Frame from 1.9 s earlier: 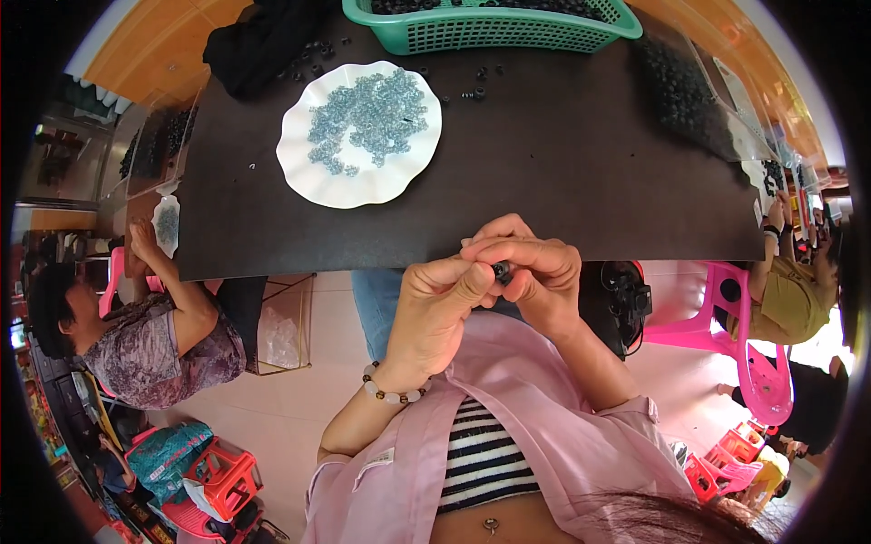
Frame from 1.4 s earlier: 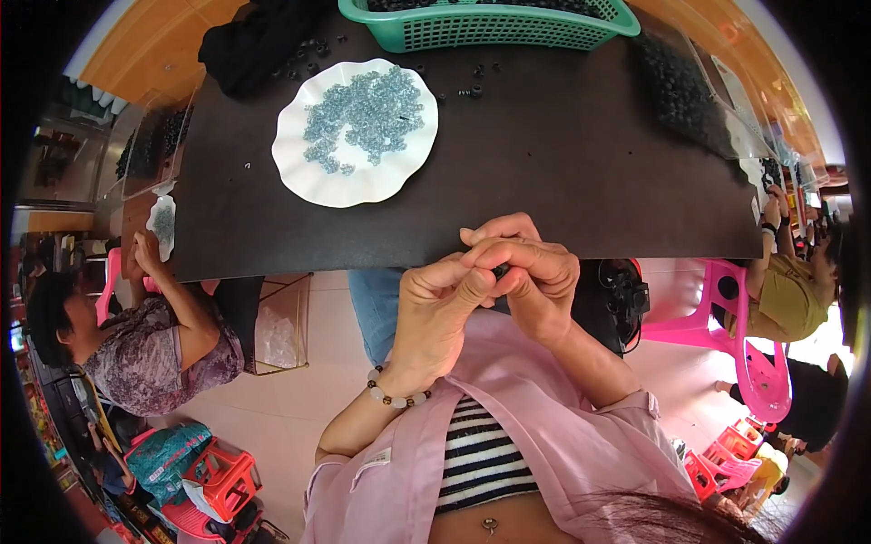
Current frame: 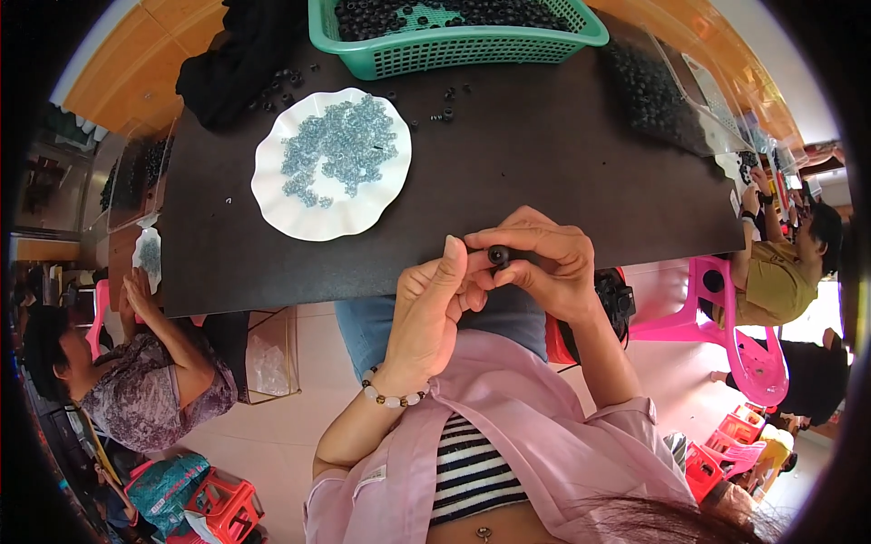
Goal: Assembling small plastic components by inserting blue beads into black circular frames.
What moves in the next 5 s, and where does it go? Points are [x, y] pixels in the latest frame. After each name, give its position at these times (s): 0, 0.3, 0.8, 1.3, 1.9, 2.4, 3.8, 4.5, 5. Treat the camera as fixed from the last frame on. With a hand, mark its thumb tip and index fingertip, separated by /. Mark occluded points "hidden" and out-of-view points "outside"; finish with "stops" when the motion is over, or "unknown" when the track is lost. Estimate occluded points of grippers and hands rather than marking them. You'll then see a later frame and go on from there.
black round plastic component: [498, 254] [556, 218] [582, 230] [522, 263] [507, 236] [632, 138] hidden hidden hidden
black circular frame: [446, 116] [446, 116] [446, 116] [446, 116] [446, 116] [446, 116] [470, 128] [473, 255] [434, 247]
left hand: [455, 243]/[494, 262] [421, 239]/[447, 241] [451, 247]/[481, 253] [498, 263]/[509, 271] [487, 242]/[495, 237] [466, 238]/[487, 241] [447, 230]/[469, 221] [456, 257]/[463, 260] [413, 247]/[448, 233]
right hand: [494, 278]/[483, 241] [553, 242]/[540, 201] [612, 258]/[547, 205] [542, 295]/[494, 242] [534, 254]/[518, 218] [640, 141]/[628, 121] [480, 141]/[473, 121] [504, 246]/[493, 236] [469, 146]/[459, 133]

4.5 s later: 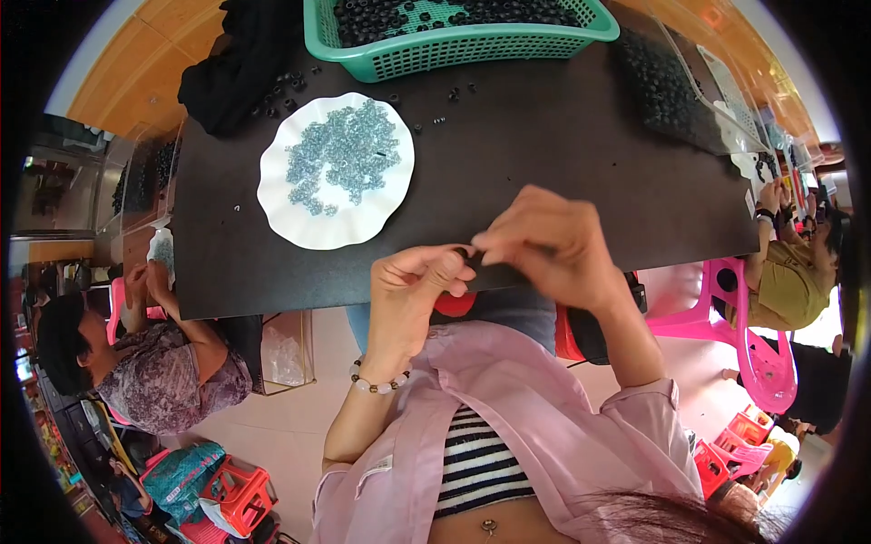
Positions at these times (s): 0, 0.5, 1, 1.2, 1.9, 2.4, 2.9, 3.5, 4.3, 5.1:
black circular frame: [470, 257] [433, 249] [439, 259] [436, 256] [452, 252] [447, 252] [442, 253] [448, 251] [477, 270] [476, 274]
small translucent blue bead: [438, 121] [438, 121] [444, 161] [446, 179] [456, 251] [450, 253] [446, 252] [452, 250] [478, 267] hidden
small black ring cap: hidden [459, 142] [441, 143] [441, 143] [441, 143] [441, 143] [449, 139] [469, 161] [492, 280] [479, 286]
left hand: [454, 258]/[463, 261] [413, 249]/[447, 235] [418, 259]/[447, 247] [414, 256]/[445, 240] [430, 251]/[457, 244] [424, 256]/[450, 249] [420, 251]/[453, 245] [427, 249]/[460, 244] [455, 270]/[484, 263] [458, 274]/[481, 264]
right hand: [501, 248]/[487, 239] [472, 147]/[462, 135] [450, 108]/[446, 97] [453, 111]/[447, 106] [462, 255]/[454, 225] [465, 249]/[450, 205] [465, 141]/[465, 126] [483, 161]/[478, 156] [504, 269]/[500, 256] [500, 273]/[494, 261]

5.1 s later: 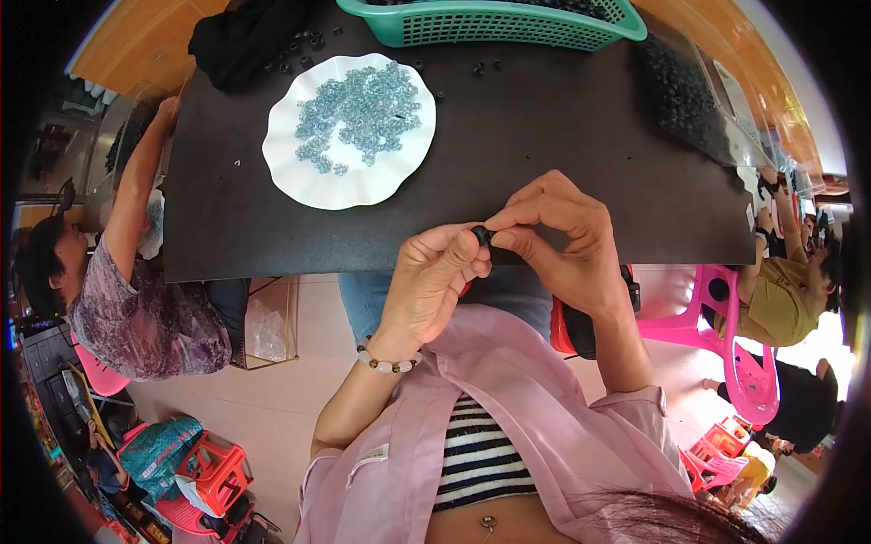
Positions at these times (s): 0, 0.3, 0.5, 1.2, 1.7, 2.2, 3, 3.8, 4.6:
black circular frame: [479, 237] [482, 244] [483, 246] [476, 233] [483, 245] [502, 268] hidden hidden hidden
small black ring cap: [490, 235] [492, 243] [492, 246] [478, 234] [481, 246] [504, 274] hidden hidden hidden
black circular frame: [418, 65] [418, 65] [418, 65] [418, 65] [418, 65] [418, 65] [418, 65] [438, 111] [468, 186]
left hand: [462, 234]/[485, 229] [468, 243]/[485, 239] [471, 246]/[489, 240] [449, 226]/[474, 244] [460, 242]/[481, 258] [487, 272]/[505, 276] [468, 226]/[485, 201] [468, 231]/[484, 210] [443, 194]/[472, 194]
right hand: [505, 235]/[501, 221] [502, 250]/[500, 235] [500, 251]/[491, 232] [482, 250]/[459, 223] [483, 258]/[468, 235] [498, 277]/[481, 250] [737, 81]/[736, 70] [444, 70]/[426, 58] [482, 199]/[480, 176]

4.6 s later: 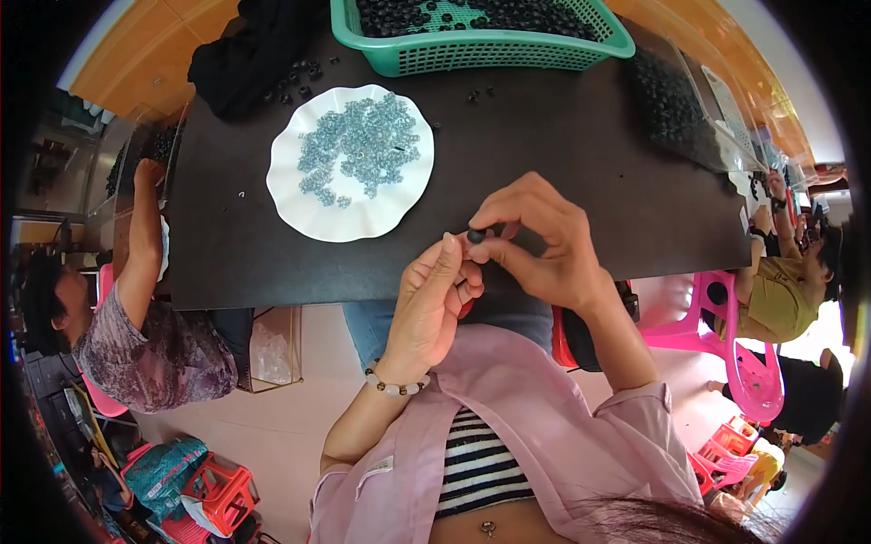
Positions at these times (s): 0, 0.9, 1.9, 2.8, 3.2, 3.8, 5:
black circular frame: [475, 235] [453, 246] [397, 251] [391, 257] [387, 258] [388, 271] hidden
left hand: [447, 238]/[476, 235] [439, 244]/[459, 261] [396, 253]/[420, 258] [395, 260]/[424, 255] [393, 260]/[422, 256] [399, 274]/[425, 272] unknown
right hand: [487, 243]/[486, 222] [463, 265]/[462, 243] [408, 127]/[394, 119] [397, 106]/[393, 99] [380, 113]/[381, 106] [347, 164]/[332, 155] [340, 183]/[337, 179]

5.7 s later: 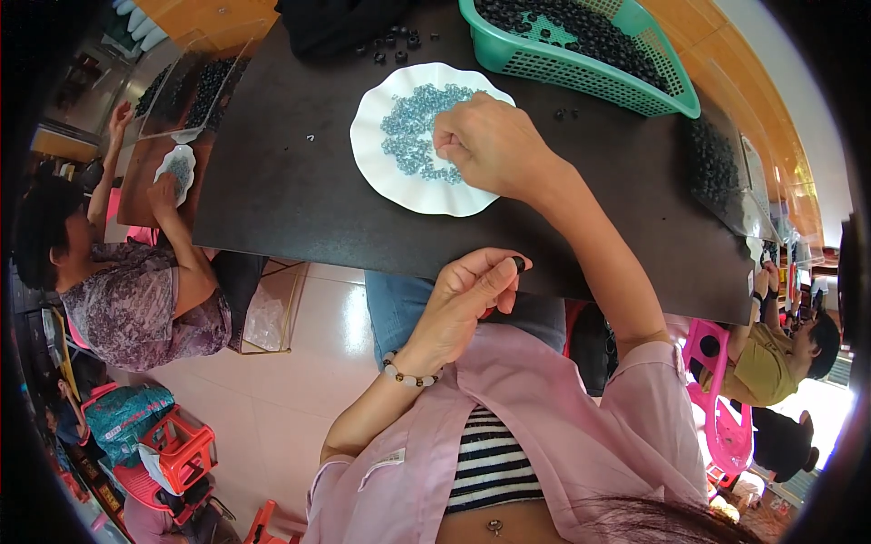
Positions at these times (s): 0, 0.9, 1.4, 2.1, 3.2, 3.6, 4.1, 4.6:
black circular frame: [517, 264] [520, 263] [498, 246] [544, 263] [495, 227] stops
small translucent blue bead: hidden hidden [508, 170] [572, 270] [495, 227] stops
left hand: [507, 265]/[524, 266] [509, 265]/[526, 266] [484, 247]/[510, 246] [536, 270]/[545, 257] [482, 221]/[509, 229] stops
right hand: [455, 147]/[453, 145] [448, 148]/[439, 146] [516, 172]/[513, 164] [591, 276]/[596, 266] [578, 152]/[575, 144] [576, 118]/[566, 97] [576, 121]/[566, 106] [523, 140]/[517, 124]

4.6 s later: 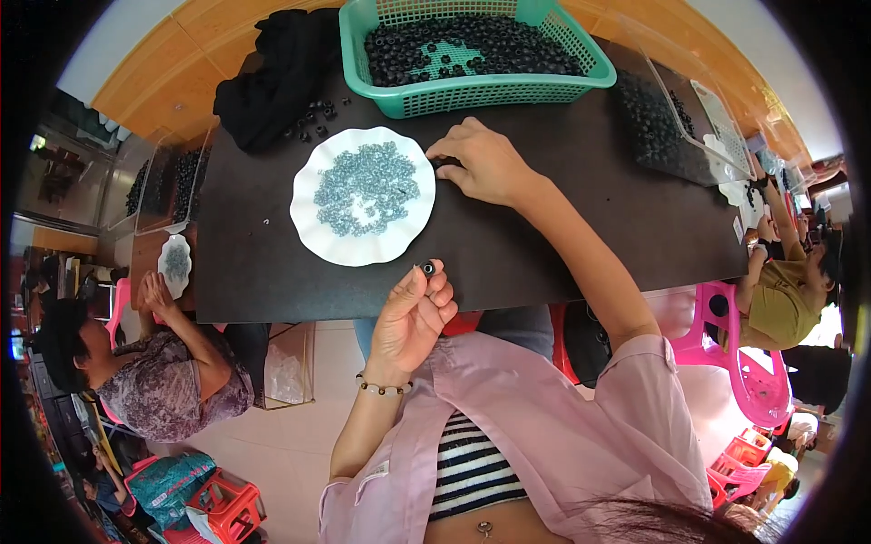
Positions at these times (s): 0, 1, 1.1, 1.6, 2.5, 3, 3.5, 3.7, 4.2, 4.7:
black circular frame: [427, 268] [418, 257] [420, 256] [495, 241] [502, 246] [500, 254] [507, 273] [505, 277] [515, 310] [523, 296]
small translucent blue bead: [429, 268] [418, 257] [420, 256] [494, 242] hidden hidden hidden hidden hidden hidden
small black ring cap: [435, 162] [479, 227] [478, 225] [530, 228] [519, 246] [510, 255] [518, 273] [516, 278] [523, 312] [530, 297]
left hand: [411, 269]/[436, 263] [404, 257]/[428, 252] [406, 256]/[428, 253] [478, 241]/[502, 239] [488, 246]/[503, 250] [490, 258]/[499, 251] [500, 280]/[505, 273] [497, 282]/[500, 279] [510, 319]/[509, 310] [520, 303]/[519, 300]
right hand: [446, 171]/[436, 157] [484, 238]/[484, 232] [485, 235]/[484, 230] [539, 227]/[529, 218] [526, 254]/[528, 227] [521, 260]/[517, 235] [529, 280]/[492, 260] [526, 285]/[492, 264] [524, 324]/[503, 298] [531, 305]/[508, 288]

